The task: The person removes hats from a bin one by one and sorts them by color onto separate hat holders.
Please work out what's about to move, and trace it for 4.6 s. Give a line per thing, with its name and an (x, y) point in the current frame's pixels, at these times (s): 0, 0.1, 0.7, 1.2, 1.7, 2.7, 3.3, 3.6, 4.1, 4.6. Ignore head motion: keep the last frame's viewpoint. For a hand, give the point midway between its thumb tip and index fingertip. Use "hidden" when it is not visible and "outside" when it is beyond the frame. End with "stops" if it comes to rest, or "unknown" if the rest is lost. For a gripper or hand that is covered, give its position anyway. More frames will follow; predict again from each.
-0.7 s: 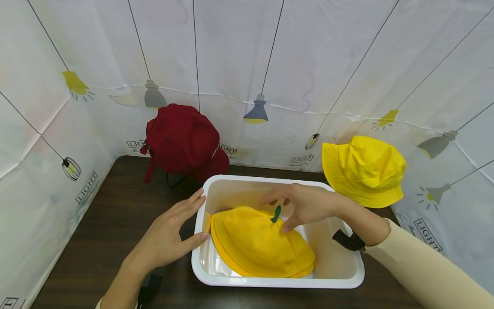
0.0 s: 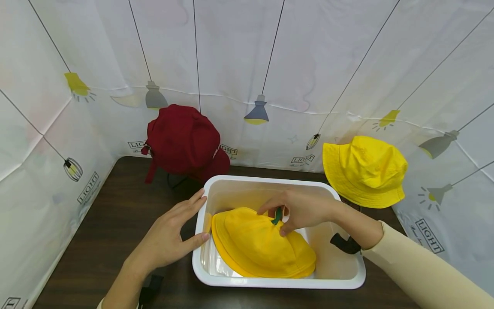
yellow bucket hat with green sprout and chin strap: (263, 239) (263, 239) (264, 239) (268, 239) (273, 235) (278, 226) (282, 217) (285, 214) (293, 204) (309, 193)
right hand: (274, 224) (274, 224) (275, 225) (279, 220) (285, 212) (297, 201) (308, 192) (312, 189) (323, 179) (344, 165)

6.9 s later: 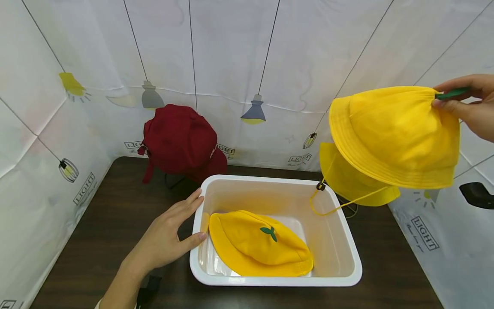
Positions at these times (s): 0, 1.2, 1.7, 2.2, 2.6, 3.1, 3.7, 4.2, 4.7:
yellow bucket hat with green sprout and chin strap: (397, 137) (391, 149) (378, 156) (371, 159) stops
right hand: (437, 93) (423, 116) (409, 125) (401, 132) (402, 138) (401, 140) (405, 127) (383, 140) (355, 157)

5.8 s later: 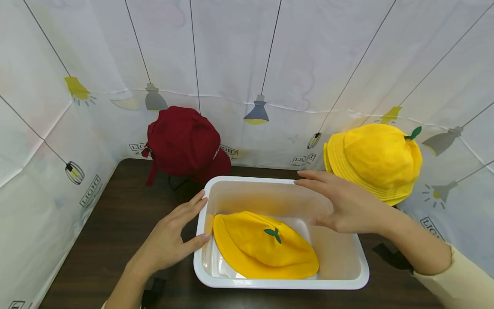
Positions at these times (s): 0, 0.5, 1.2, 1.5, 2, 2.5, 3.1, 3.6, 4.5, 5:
yellow bucket hat with green sprout: (265, 246) (265, 246) (265, 246) (265, 246) (265, 246) (264, 247) (266, 246) (269, 241) (274, 231) (278, 222)
right hand: (307, 201) (290, 213) (279, 225) (278, 229) (277, 230) (274, 229) (277, 227) (285, 221) (293, 208) (301, 199)

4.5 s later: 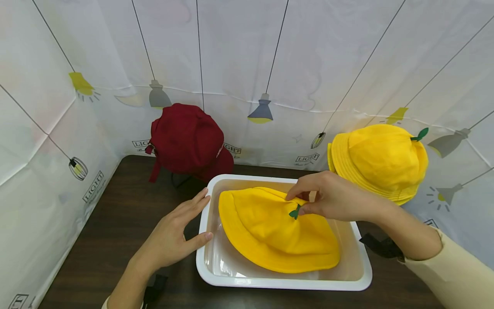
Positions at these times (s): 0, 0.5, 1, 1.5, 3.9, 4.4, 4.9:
yellow bucket hat with green sprout: (278, 231) (282, 222) (289, 215) (302, 204) hidden hidden (432, 137)
right hand: (297, 208) (305, 199) (317, 189) (335, 175) unknown

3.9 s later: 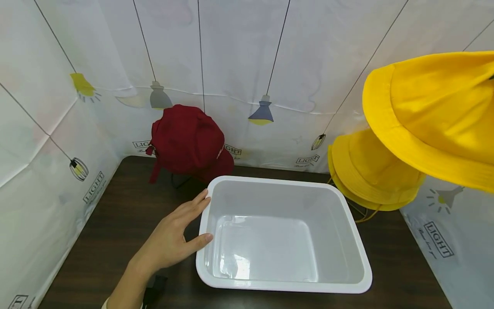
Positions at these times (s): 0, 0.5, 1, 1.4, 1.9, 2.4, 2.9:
yellow bucket hat with green sprout: hidden hidden (432, 140) (417, 149) (398, 158) (385, 162) (383, 163)

